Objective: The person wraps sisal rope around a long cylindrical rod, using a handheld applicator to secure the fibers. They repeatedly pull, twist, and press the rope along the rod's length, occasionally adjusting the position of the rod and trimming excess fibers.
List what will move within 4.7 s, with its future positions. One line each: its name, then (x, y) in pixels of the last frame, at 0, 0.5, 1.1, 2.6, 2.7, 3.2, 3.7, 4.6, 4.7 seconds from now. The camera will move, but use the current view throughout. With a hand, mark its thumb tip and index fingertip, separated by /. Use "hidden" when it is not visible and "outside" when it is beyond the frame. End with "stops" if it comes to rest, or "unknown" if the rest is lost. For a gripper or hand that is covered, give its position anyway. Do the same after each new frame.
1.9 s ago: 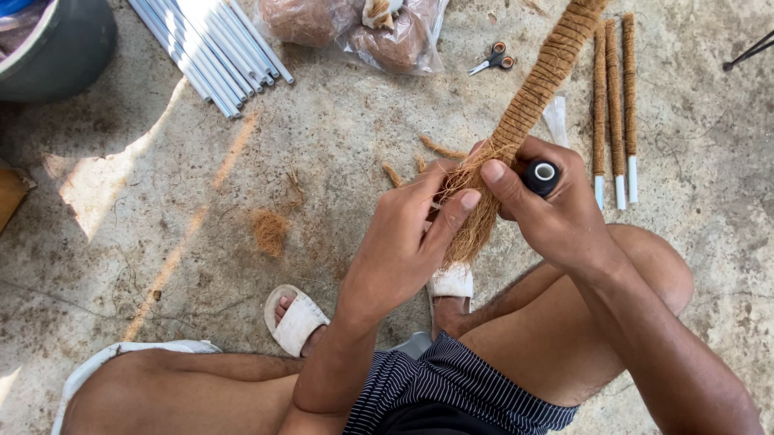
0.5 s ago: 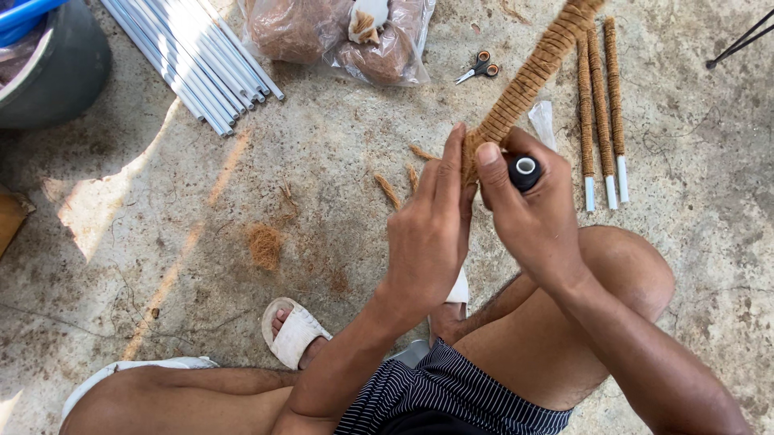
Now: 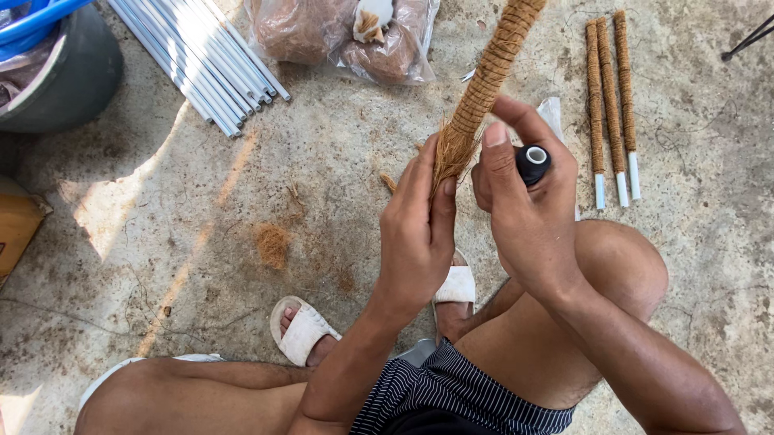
coir-wrapped pole: (479, 97) (476, 101) (499, 114) (472, 93) (465, 91) (457, 94) (488, 111) (624, 120) (652, 129)
black thread spool: (533, 162) (530, 153) (543, 168) (496, 167) (506, 162) (507, 160) (513, 175) (682, 156) (728, 162)
left hand: (450, 178)/(438, 132) (437, 194)/(451, 159) (436, 213)/(471, 182) (440, 159)/(432, 166) (435, 158)/(431, 169) (418, 165)/(450, 182) (423, 185)/(448, 221) (399, 139)/(419, 131) (396, 159)/(409, 146)
right hand: (493, 132)/(481, 101) (493, 130)/(447, 116) (486, 169)/(455, 146) (456, 141)/(457, 160) (462, 141)/(460, 119) (457, 141)/(428, 115) (455, 181)/(464, 197) (629, 137)/(597, 166) (670, 135)/(629, 163)

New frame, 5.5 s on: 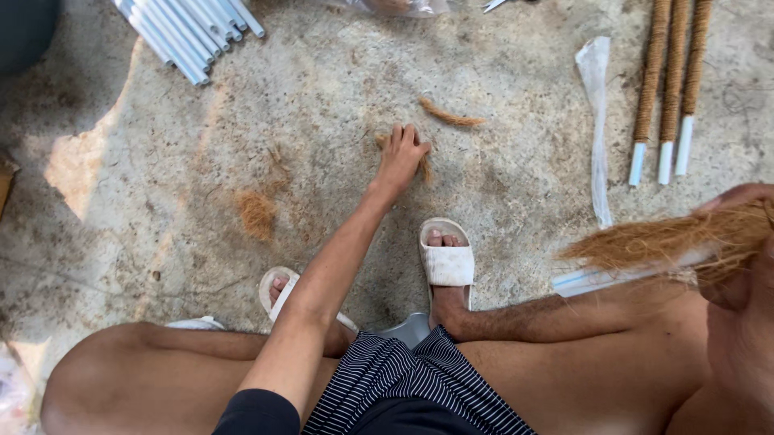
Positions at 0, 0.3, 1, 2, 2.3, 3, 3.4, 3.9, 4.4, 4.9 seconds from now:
coir-wrapped pole: (720, 236) (721, 236) (693, 204) (399, 134) (400, 132) (391, 145) (397, 138) (394, 142) (381, 152) (390, 148)
small coir fiber tuft: (449, 116) (449, 116) (455, 132) (425, 165) (418, 162) (416, 174) (412, 179) (419, 178) (407, 170) (413, 166)
left hand: (418, 156)/(427, 151) (427, 167)/(421, 157) (453, 143)/(450, 133) (362, 217)/(346, 207) (351, 223)/(338, 211) (350, 235)/(351, 205) (364, 241)/(350, 210) (365, 231)/(352, 211) (358, 216)/(319, 170) (365, 225)/(381, 189)
right hand: (770, 234)/(719, 225) (757, 227)/(716, 230) (687, 185)/(669, 210) (375, 154)/(408, 200) (381, 151)/(410, 199) (379, 158)/(423, 213) (378, 161)/(423, 214) (369, 163)/(413, 213) (374, 167)/(410, 221) (373, 171)/(408, 220)

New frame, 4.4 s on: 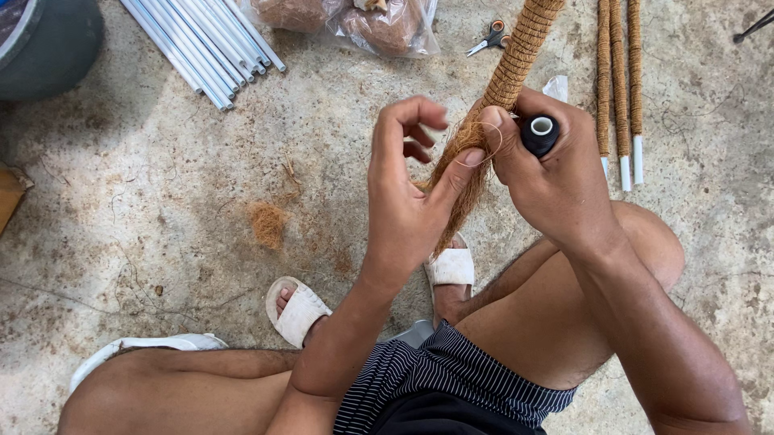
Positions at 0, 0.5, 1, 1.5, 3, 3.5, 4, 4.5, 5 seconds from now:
small coir fiber tuft: (469, 145) (469, 145) (479, 143) (480, 154) (486, 167) (472, 151) (479, 144) (475, 143) hidden
left hand: (480, 150)/(442, 119) (483, 160)/(477, 143) (485, 171)/(467, 152) (474, 173)/(464, 149) (496, 187)/(472, 170) (490, 176)/(455, 158) (471, 166)/(465, 147) (473, 161)/(472, 147) (465, 163)/(461, 143)
right hand: (488, 114)/(510, 161) (489, 117)/(509, 159) (488, 108)/(512, 158) (490, 110)/(505, 153) (488, 110)/(506, 156) (483, 120)/(507, 163) (494, 111)/(509, 158) (497, 111)/(501, 155) (472, 147)/(491, 153)

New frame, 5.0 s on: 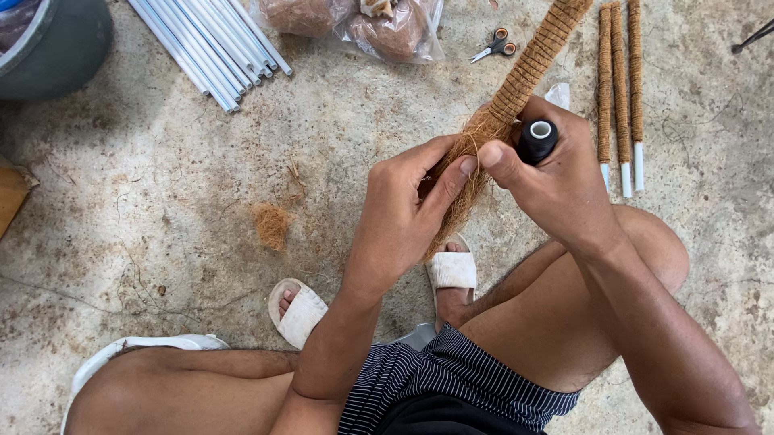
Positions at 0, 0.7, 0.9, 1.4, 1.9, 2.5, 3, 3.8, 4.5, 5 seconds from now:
coir-wrapped pole: (509, 103) (512, 101) (511, 100) (513, 99) (514, 100) (519, 91) (533, 84) (476, 135) (418, 155) (375, 169)
black thread spool: (537, 139) (534, 143) (534, 142) (532, 144) (532, 144) (527, 134) (552, 116) hidden hidden hidden
left hand: (472, 162)/(467, 143) (467, 165)/(468, 145) (468, 165)/(468, 143) (470, 166)/(470, 145) (466, 166)/(469, 145) (473, 160)/(460, 116) (468, 174)/(442, 159) (436, 174)/(394, 106) (370, 225)/(353, 208) (331, 222)/(317, 194)
right hand: (478, 146)/(497, 153) (485, 155)/(485, 135) (477, 157)/(482, 143) (485, 158)/(482, 137) (484, 161)/(481, 137) (475, 127)/(474, 144) (500, 103)/(505, 144) (439, 91)/(435, 106) unknown

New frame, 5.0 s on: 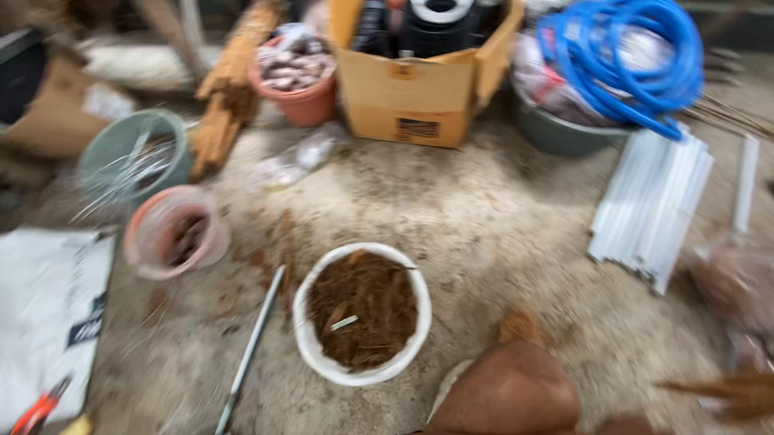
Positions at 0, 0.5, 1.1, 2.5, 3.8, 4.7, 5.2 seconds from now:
coir-wrapped pole: (732, 393) outside outside outside outside outside outside
left hand: (677, 374)/(680, 350) outside (763, 380)/(768, 370) outside outside outside outside
right hand: (745, 282)/(719, 297) outside outside outside outside outside outside

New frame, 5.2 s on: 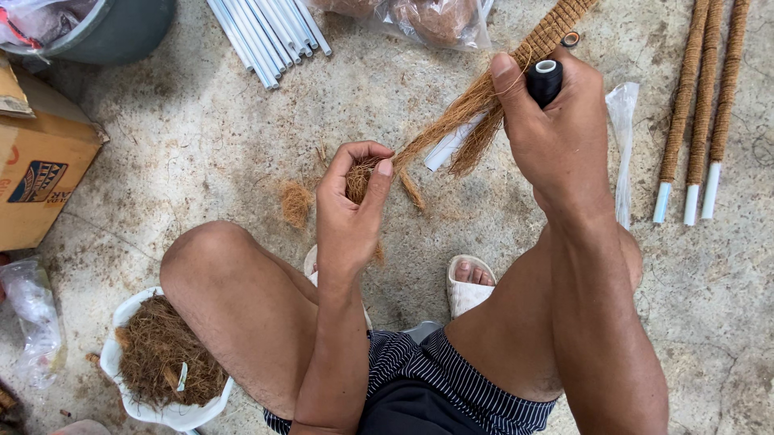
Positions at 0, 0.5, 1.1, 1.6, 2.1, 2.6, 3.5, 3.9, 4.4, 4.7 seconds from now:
coir-wrapped pole: (508, 73) (510, 73) (510, 73) (498, 74) (489, 75) (484, 77) (489, 78) (486, 72) (524, 87) (524, 86)
black thread spool: (543, 80) (548, 79) (546, 80) (521, 88) (516, 85) (515, 86) (507, 96) (514, 97) (573, 99) (567, 132)
small coir fiber tuft: (359, 181) (360, 185) (361, 170) (423, 175) (468, 111) (453, 111) hidden hidden hidden hidden
left hand: (391, 163)/(392, 154) (385, 173)/(393, 165) (360, 156)/(363, 154) (426, 166)/(423, 159) (474, 125)/(464, 111) (466, 122)/(457, 92) (469, 130)/(453, 99) (458, 128)/(448, 120) (501, 137)/(481, 130) (500, 144)/(480, 131)
right hand: (498, 62)/(512, 112) (501, 61)/(516, 112) (499, 60)/(515, 109) (476, 66)/(491, 106) (469, 68)/(475, 102) (473, 70)/(479, 116) (463, 85)/(466, 129) (483, 71)/(476, 104) (537, 87)/(523, 98) (540, 124)/(547, 76)

